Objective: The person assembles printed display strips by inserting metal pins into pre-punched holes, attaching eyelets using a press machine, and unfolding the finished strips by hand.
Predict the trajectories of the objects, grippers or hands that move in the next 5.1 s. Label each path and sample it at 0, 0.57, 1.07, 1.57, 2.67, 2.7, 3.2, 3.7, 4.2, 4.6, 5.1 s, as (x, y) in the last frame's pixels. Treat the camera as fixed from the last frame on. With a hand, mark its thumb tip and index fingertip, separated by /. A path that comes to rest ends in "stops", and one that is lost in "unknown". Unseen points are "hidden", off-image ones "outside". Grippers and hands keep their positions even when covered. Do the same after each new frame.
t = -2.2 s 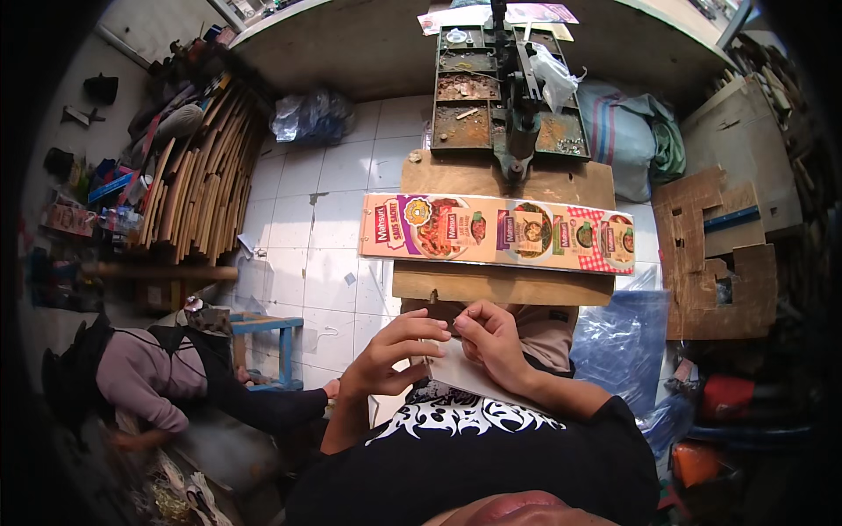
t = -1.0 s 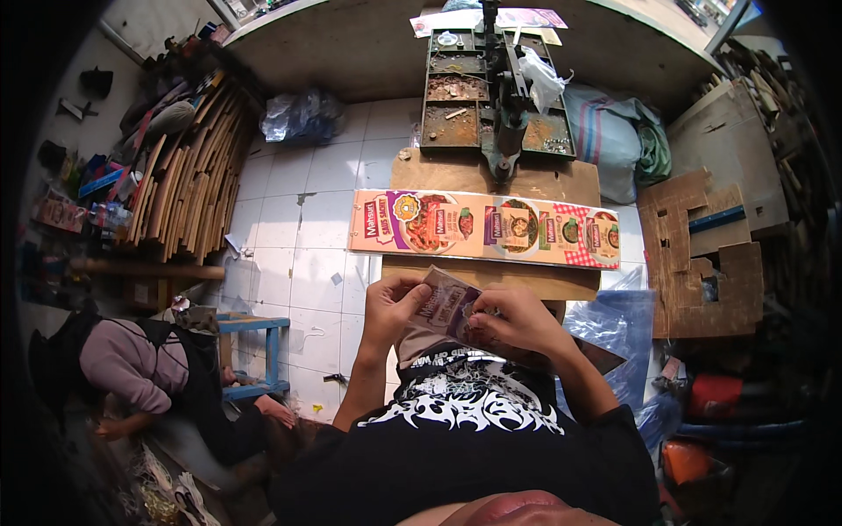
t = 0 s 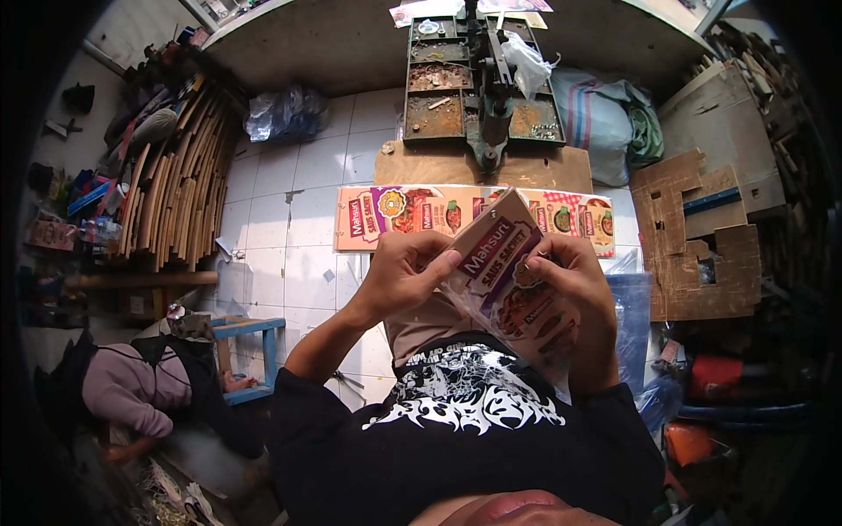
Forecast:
printed Mahsuri display strip: (518, 283) (501, 285) (488, 281) (497, 267) (500, 261) (504, 261) (505, 254) (504, 283) (471, 372) (457, 396) (463, 411)
bent metal wire pin: (526, 274) (502, 275) (497, 276) (480, 268) (482, 291) (483, 296) (482, 284) (602, 254) (562, 288) (470, 335) (475, 364)
left hand: (455, 259)/(461, 257) (425, 261)/(428, 251) (416, 257)/(417, 245) (440, 278)/(433, 245) (466, 314)/(446, 283) (466, 316)/(446, 286) (467, 302)/(453, 276) (440, 283)/(433, 258) (413, 317)/(432, 298) (433, 345)/(451, 313) (441, 375)/(464, 343)
right hand: (528, 264)/(528, 267) (500, 265)/(502, 265) (501, 260)/(508, 255) (466, 263)/(479, 257) (473, 280)/(480, 269) (473, 283)/(480, 272) (476, 279)/(483, 269) (593, 244)/(602, 227) (546, 298)/(545, 253) (466, 340)/(477, 319) (471, 363)/(478, 356)

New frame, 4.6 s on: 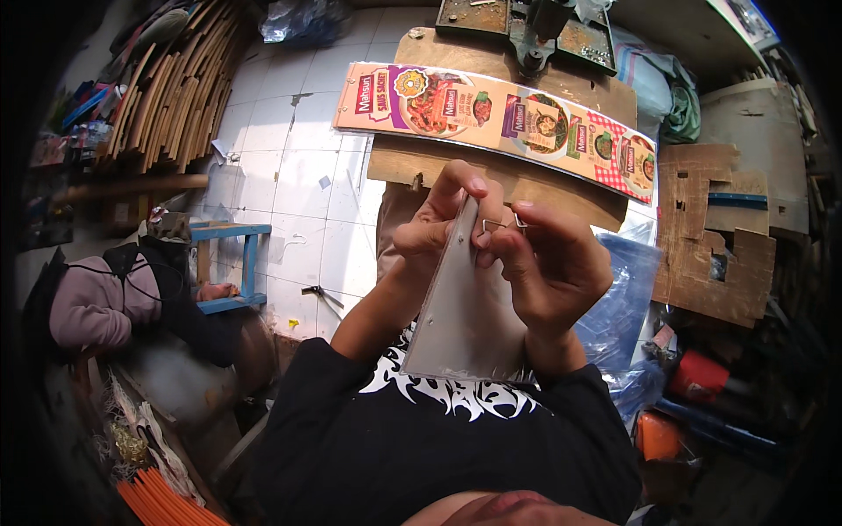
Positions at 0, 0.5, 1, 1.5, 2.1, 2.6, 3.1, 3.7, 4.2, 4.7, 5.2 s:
printed Mahsuri display strip: (467, 313) (471, 338) (450, 343) (447, 331) (509, 259) (522, 208) (532, 185) (536, 185) (536, 185) (540, 188) (543, 189)
bent metal wire pin: (501, 224) (496, 272) (476, 290) (470, 286) (629, 207) (564, 209) (505, 195) (506, 197) stops
left hand: (445, 229)/(478, 187) (447, 278)/(488, 236) (429, 294)/(473, 249) (431, 283)/(473, 238) (462, 209)/(474, 182) (473, 198)/(466, 170) (486, 224)/(482, 186) (487, 228)/(481, 190) (487, 232)/(482, 193) (486, 228)/(483, 199) (490, 230)/(488, 200)
right hand: (493, 232)/(515, 201) (489, 271)/(505, 259) (468, 286)/(486, 280) (471, 279)/(481, 276) (616, 211)/(630, 184) (547, 207)/(558, 194) (501, 198)/(509, 190) (503, 200)/(512, 192) (497, 204)/(506, 198) (498, 209)/(505, 208) (504, 209)/(511, 204)

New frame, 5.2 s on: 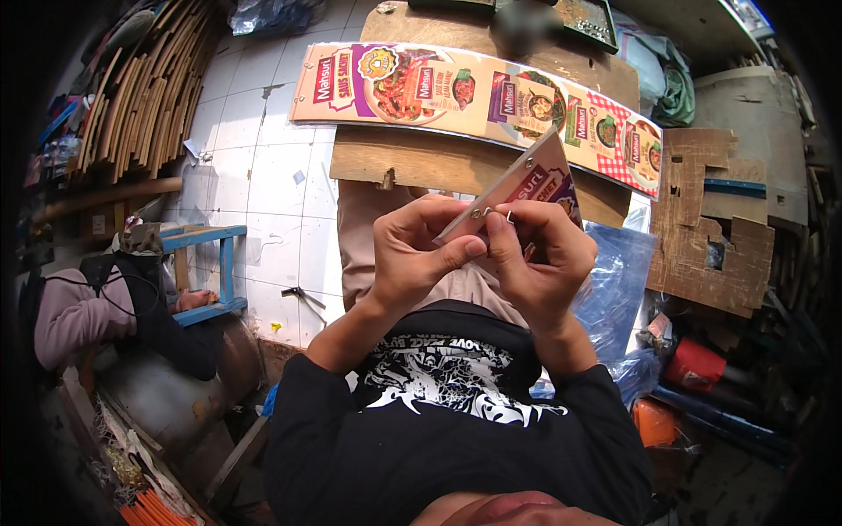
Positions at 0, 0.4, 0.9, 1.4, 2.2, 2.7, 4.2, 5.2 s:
printed Mahsuri display strip: (543, 192) (542, 193) (541, 216) (543, 226) (537, 225) (491, 343) (433, 348) (432, 353)
bent metal wire pin: (499, 212) (494, 213) (487, 237) (483, 257) (478, 265) (585, 283) (461, 311) (463, 319)
left hand: (476, 246)/(474, 207) (474, 248)/(470, 205) (465, 243)/(457, 208) (473, 255)/(463, 226) (463, 262)/(453, 233) (438, 275)/(445, 259) (424, 296)/(453, 254) (410, 314)/(457, 269)
right hand: (494, 219)/(503, 212) (489, 218)/(500, 208) (488, 237)/(493, 215) (500, 251)/(498, 232) (509, 267)/(492, 234) (544, 279)/(565, 260) (454, 303)/(460, 292) (451, 310)/(459, 301)

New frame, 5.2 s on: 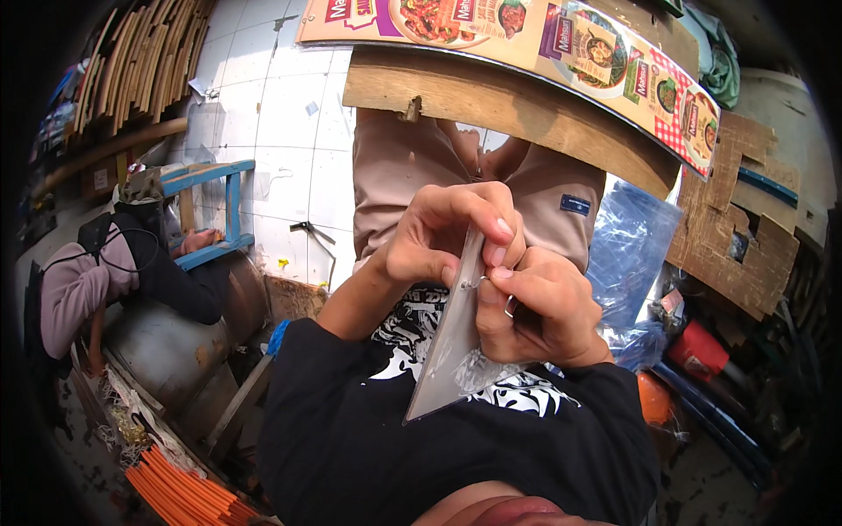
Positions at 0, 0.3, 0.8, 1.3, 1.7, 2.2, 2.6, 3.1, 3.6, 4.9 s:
printed Mahsuri display strip: (460, 339) (464, 338) (467, 337) (456, 349) (451, 352) (448, 351) (454, 352) (453, 347) (460, 339) (554, 159)
bent metal wire pin: (500, 295) (505, 293) (502, 289) (486, 313) (485, 316) (485, 313) (483, 327) (485, 320) (512, 305) hidden
left hand: (436, 286)/(502, 234) (442, 285)/(513, 238) (445, 284)/(521, 233) (428, 284)/(507, 253) (419, 291)/(499, 264) (405, 307)/(495, 264) (415, 307)/(504, 262) (417, 299)/(507, 246) (426, 296)/(516, 242) (490, 206)/(470, 141)
right hand: (485, 279)/(500, 275) (489, 279)/(508, 270) (480, 275)/(496, 264) (470, 293)/(476, 291) (467, 301)/(472, 290) (472, 298)/(479, 289) (482, 302)/(478, 291) (491, 287)/(471, 293) (485, 277)/(492, 274) (519, 187)/(525, 156)

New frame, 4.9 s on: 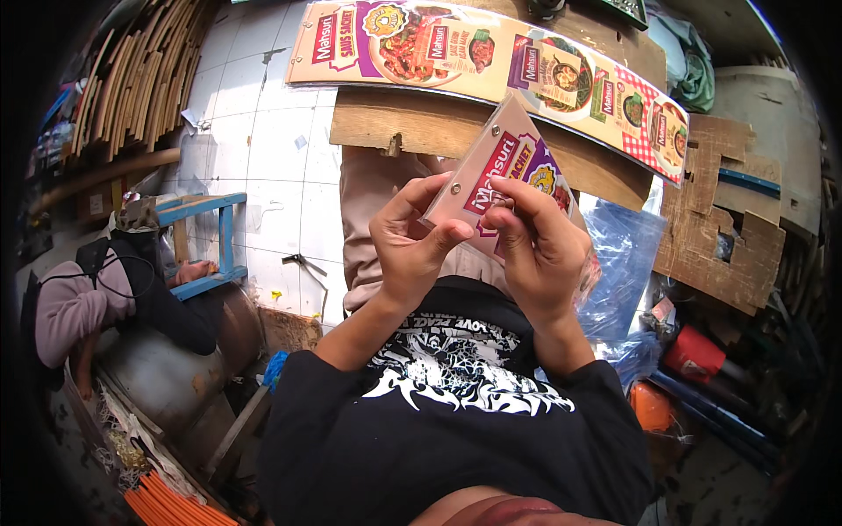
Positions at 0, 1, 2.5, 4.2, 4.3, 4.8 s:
printed Mahsuri display strip: (520, 184) (541, 202) (577, 245) (689, 256) (688, 252) (669, 220)
bent metal wire pin: hidden (510, 242) hidden hidden hidden (698, 261)
left hand: (464, 232)/(444, 174) (500, 287)/(487, 220) (474, 304)/(486, 240) (668, 348)/(700, 305) (669, 343)/(700, 297) (654, 314)/(663, 259)
right hand: (489, 213)/(493, 184) (503, 229)/(515, 217) (508, 275)/(517, 261) (674, 297)/(686, 294) (677, 290)/(688, 286) (696, 262)/(699, 248)

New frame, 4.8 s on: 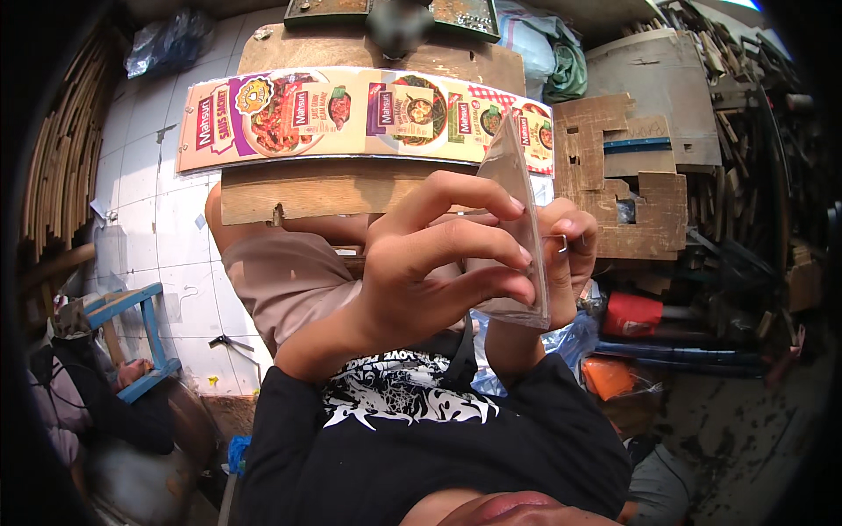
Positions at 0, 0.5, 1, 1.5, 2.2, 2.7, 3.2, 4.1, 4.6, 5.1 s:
printed Mahsuri display strip: (516, 217) (516, 248) (528, 264) (529, 244) (511, 238) (501, 232) (508, 228) (491, 229) (479, 229) (478, 231)
bent metal wire pin: (559, 241) (548, 271) (569, 284) (583, 247) (569, 244) (557, 245) (568, 233) (551, 230) (543, 228) (538, 231)
left hand: (525, 300)/(515, 253) (525, 322)/(514, 288) (534, 338)/(519, 316) (533, 325)/(531, 270) (500, 277)/(511, 266) (484, 270)/(489, 262) (479, 272)/(482, 261) (478, 260)/(460, 246) (467, 274)/(434, 268) (472, 274)/(431, 280)
right hand: (557, 243)/(557, 229) (544, 271)/(545, 257) (561, 290)/(560, 273) (581, 250)/(584, 234) (568, 250)/(572, 232) (556, 248)/(562, 232) (566, 239)/(569, 222) (556, 237)/(558, 215) (544, 234)/(547, 213) (541, 239)/(541, 218)

